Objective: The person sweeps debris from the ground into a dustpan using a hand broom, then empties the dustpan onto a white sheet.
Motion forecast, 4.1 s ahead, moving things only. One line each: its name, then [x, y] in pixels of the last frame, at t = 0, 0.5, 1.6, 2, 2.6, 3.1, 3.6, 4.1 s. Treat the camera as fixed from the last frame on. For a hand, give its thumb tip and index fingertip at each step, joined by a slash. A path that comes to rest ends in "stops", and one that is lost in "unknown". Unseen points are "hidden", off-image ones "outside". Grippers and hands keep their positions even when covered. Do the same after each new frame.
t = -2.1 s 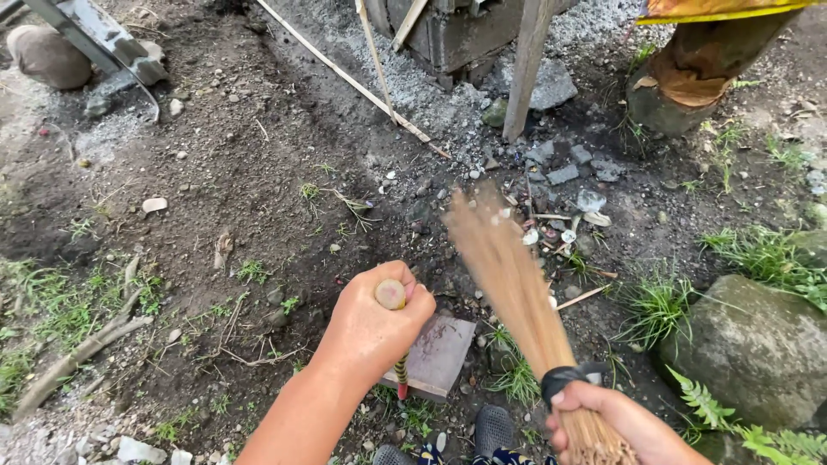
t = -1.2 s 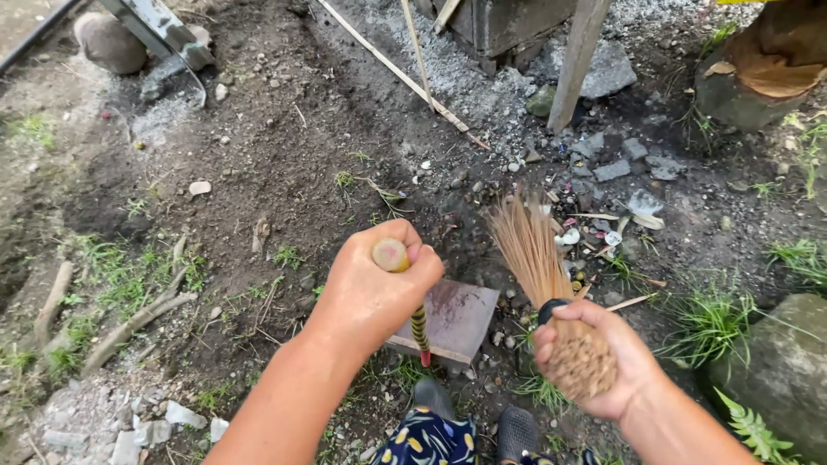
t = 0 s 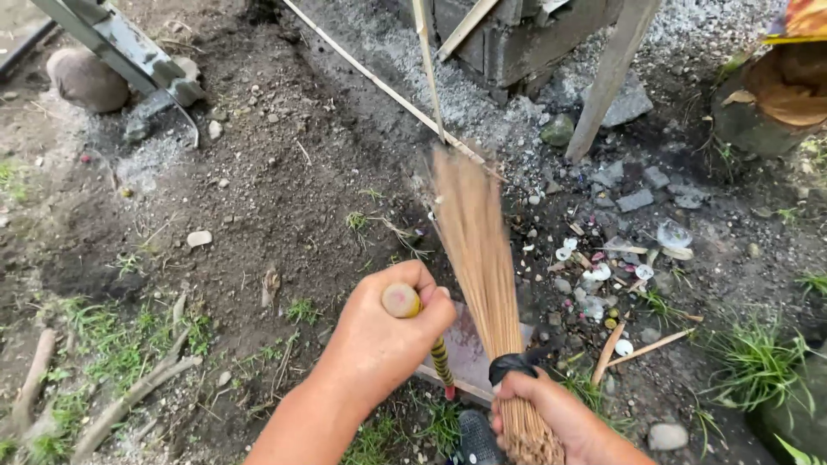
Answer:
brown stick hand broom: [495, 316] [478, 301] [451, 254] [495, 304] [555, 339] [550, 306] [616, 291] [621, 345]
dustpan with yellow-black striped handle: [463, 355] [444, 332] [433, 335] [435, 320] [478, 328] [482, 337] [493, 336] [522, 344]
pile of small white scraps and debris: [594, 271] [594, 271] [594, 271] [594, 271] [594, 271] [594, 271] [629, 257] [656, 269]
left hand: [448, 302]/[431, 320] [443, 272]/[422, 287] [430, 263]/[412, 276] [434, 260]/[414, 276] [482, 262]/[460, 275] [494, 271]/[469, 281] [515, 269]/[493, 276] [542, 273]/[514, 278]
right hand: [499, 378]/[502, 378] [474, 360]/[478, 365] [467, 294]/[464, 306] [500, 339]/[483, 351] [583, 385]/[555, 384] [568, 345]/[547, 355] [665, 320]/[630, 314] [666, 382]/[628, 384]

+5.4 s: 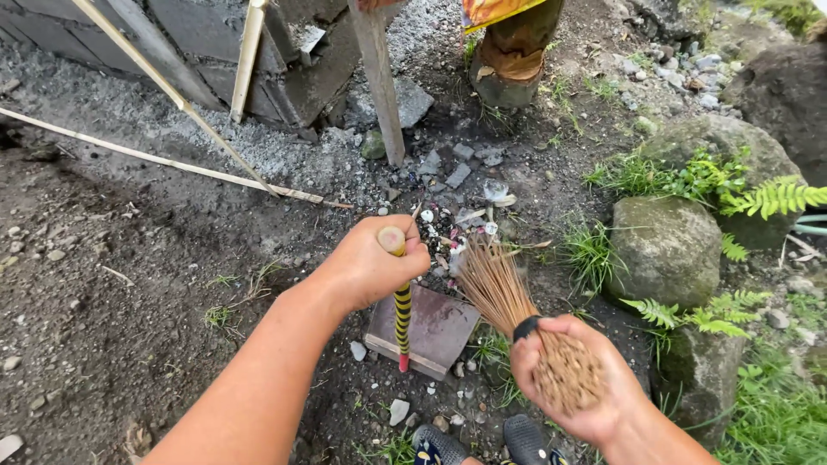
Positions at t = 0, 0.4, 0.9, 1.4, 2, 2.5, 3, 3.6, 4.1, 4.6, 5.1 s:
brown stick hand broom: [517, 314] [552, 317] [597, 223] [604, 222] [575, 188] [562, 152] [620, 180] [591, 193] [567, 203] [561, 279] [586, 187]
dustpan with yellow-black striped handle: [421, 327] [423, 301] [468, 244] [509, 208] [520, 202] [517, 208] [516, 208] [493, 242] [485, 258] [490, 261] [516, 230]
pile of small white scraps and debris: [450, 243] [446, 221] [501, 183] [498, 175] [498, 173] [491, 180] [492, 183] [478, 211] [467, 235] [480, 234] [495, 233]
crumpled clear plastic piece: [495, 190] [495, 190] [495, 190] [495, 190] [461, 188] [430, 186] [454, 213] hidden hidden hidden [427, 271]
left hand: [424, 256]/[406, 261] [421, 209]/[405, 218] [457, 172]/[443, 179] [493, 144]/[477, 149] [505, 148]/[491, 153] [496, 145]/[486, 155] [474, 130]/[449, 124] [459, 149]/[443, 139] [441, 170]/[421, 161] [457, 166]/[436, 160] [450, 171]/[430, 173]
right hand: [552, 319]/[537, 332] [591, 349]/[575, 369] [589, 237]/[587, 251] [667, 237]/[654, 254] [598, 210]/[605, 217] [596, 180]/[589, 176] [682, 202]/[665, 198] unknown

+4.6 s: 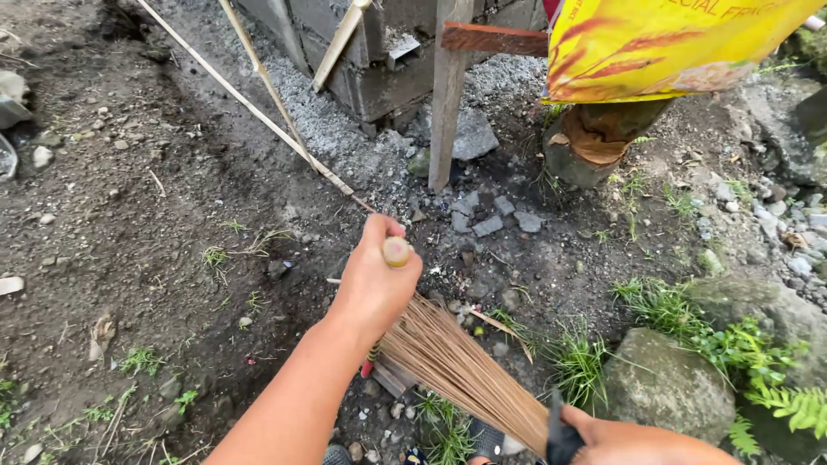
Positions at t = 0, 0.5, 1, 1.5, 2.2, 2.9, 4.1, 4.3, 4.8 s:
brown stick hand broom: [494, 394] [552, 321] [532, 266] [459, 237] [460, 231] [472, 239] [510, 268] [552, 259] [543, 268]
dustpan with yellow-black striped handle: [394, 362] [432, 344] [444, 334] [436, 329] [440, 323] [441, 327] stops
pile of small white scraps and debris: [409, 325] [416, 334] [424, 329] stops
left hand: [410, 253]/[395, 237] [398, 256]/[379, 249] [408, 247]/[390, 241] [413, 248]/[397, 244] [411, 250]/[394, 246] [416, 255]/[400, 251] [419, 250]/[405, 244] stops
right hand: outside/[560, 412] [649, 395]/[620, 346] [578, 309]/[566, 291] [480, 266]/[485, 263] [487, 248]/[492, 252] [502, 255]/[504, 258] [538, 293]/[538, 294] [593, 275]/[593, 274] [584, 280]/[580, 278]

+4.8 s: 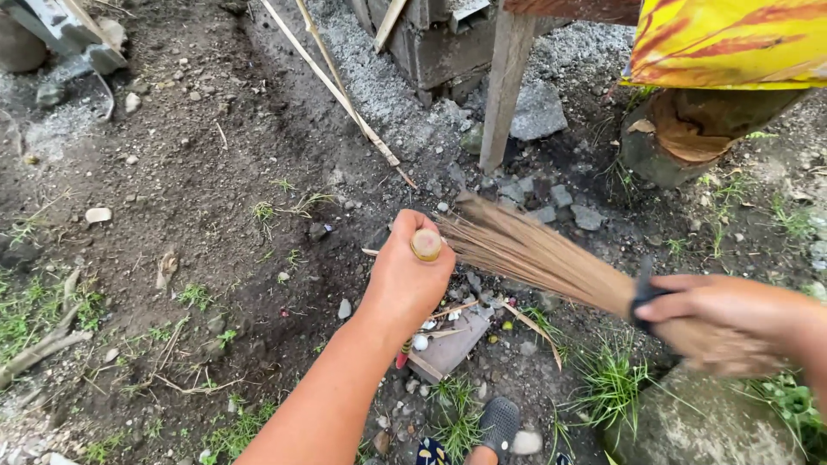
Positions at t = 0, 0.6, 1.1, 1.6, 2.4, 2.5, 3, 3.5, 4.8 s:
brown stick hand broom: [588, 282] [541, 359] [516, 365] outside outside outside outside outside outside
dustpan with yellow-black striped handle: [446, 338] [438, 349] [405, 368] [347, 411] [315, 437] [317, 437] [284, 456] [284, 462] outside
pile of small white scraps and debris: [430, 329] [425, 337] hidden hidden [312, 430] [314, 429] [286, 454] stops
crumpled clear plastic piece: hidden hidden [398, 317] [270, 355] hidden hidden hidden hidden hidden
flat wooden strip: [534, 328] [534, 328] [534, 328] [534, 328] hidden hidden hidden [395, 363] [292, 433]
left hand: [446, 245]/[431, 237] [453, 247]/[441, 237] [430, 286]/[423, 273] [371, 341]/[366, 324] [358, 336]/[353, 317] [352, 343]/[349, 323] [317, 361]/[315, 343] [300, 367]/[300, 351] [277, 359]/[276, 344]
right hand: [635, 307]/[632, 301] [583, 404]/[590, 371] [531, 426]/[540, 392] outside outside outside outside outside outside

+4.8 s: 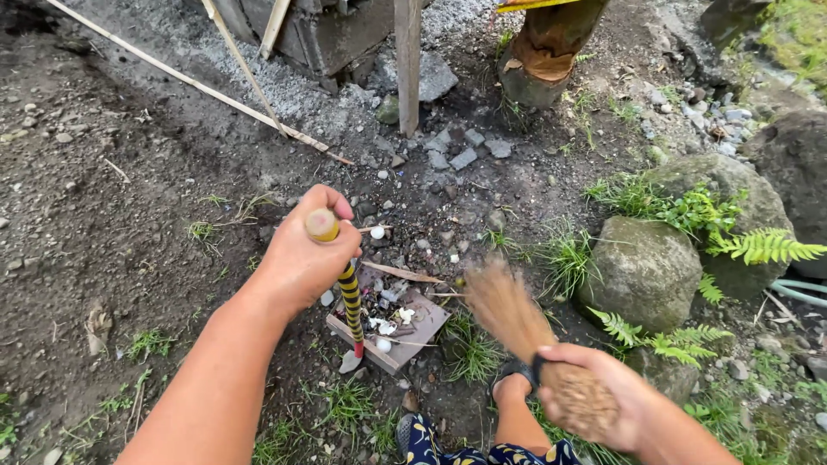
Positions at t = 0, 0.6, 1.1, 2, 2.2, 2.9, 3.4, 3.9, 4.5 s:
brown stick hand broom: [530, 336] [531, 330] [492, 378] [473, 395] [491, 396] [532, 335] [489, 225] [576, 267] [564, 297]
dustpan with yellow-black striped handle: [390, 323] [377, 341] [368, 355] [380, 366] [376, 368] [412, 346] [483, 317] [501, 312] [499, 338]
pile of small white scraps and debris: [390, 316] [377, 332] [364, 349] [372, 358] [370, 362] [398, 343] [472, 319] [493, 312] hidden
crumpled clear plastic piece: hidden hidden hidden hidden hidden hidden [363, 252] [343, 348] [343, 348]
left hand: [352, 229]/[346, 218] [346, 242]/[340, 226] [376, 264]/[372, 245] [387, 278]/[383, 261] [383, 275]/[379, 258] [384, 274]/[370, 261] [426, 259]/[404, 252] [462, 256]/[440, 249] [452, 278]/[434, 275]
right hand: [547, 357]/[544, 381] [552, 372]/[548, 385] [578, 443]/[570, 413] [520, 444]/[512, 457] [562, 449]/[544, 449] [614, 357]/[603, 364] [540, 263]/[520, 242] [683, 283]/[634, 272] [669, 311]/[616, 289]

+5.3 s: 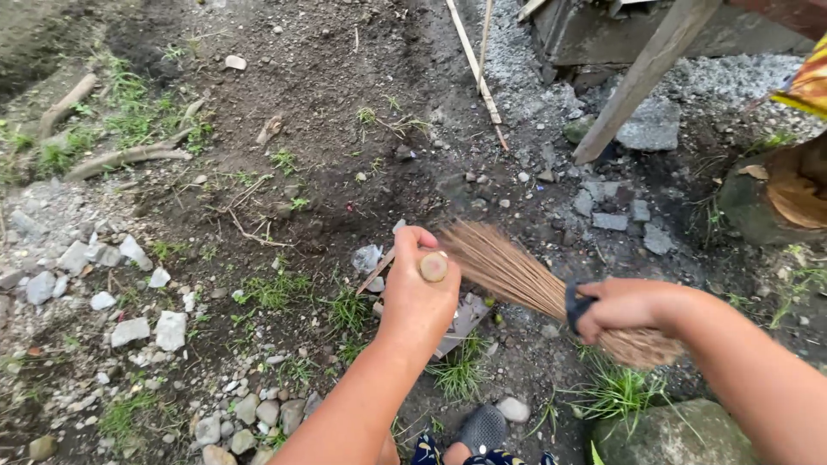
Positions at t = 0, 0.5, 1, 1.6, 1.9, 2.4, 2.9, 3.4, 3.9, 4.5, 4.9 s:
brown stick hand broom: [543, 291] [558, 285] [587, 367] [511, 398] [580, 407] [532, 397] [521, 396] [535, 313] [506, 384] [522, 395] [483, 389]
dustpan with yellow-black striped handle: [452, 320] [469, 313] [472, 319] [423, 350] [423, 355] [398, 342] [398, 335] [402, 323] [385, 330] [366, 343] [362, 343]
pile of small white scraps and debris: hidden [464, 308] [468, 313] [438, 335] [422, 347] [401, 339] [396, 331] [402, 318] [382, 338] [369, 351] [354, 361]
crumpled clear plastic piece: [367, 260] [367, 260] [367, 260] [367, 260] [367, 260] hidden hidden hidden [355, 264] [341, 270] [341, 270]
left hand: [449, 262]/[431, 247] [458, 253]/[443, 237] [446, 262]/[433, 249] [424, 294]/[420, 282] [416, 296]/[411, 285] [390, 283]/[390, 271] [390, 259]/[386, 246] [370, 271]/[360, 254] [344, 291]/[334, 272] [315, 283]/[308, 266] [343, 331]/[337, 316]
right hand: [589, 339]/[575, 309] [597, 352]/[587, 319] [668, 463]/[653, 428] outside/[564, 454] outside/[632, 457] outside/[591, 455] outside/[570, 438] [570, 399]/[564, 330] [592, 461]/[566, 408] outside/[589, 420] outside/[538, 428]

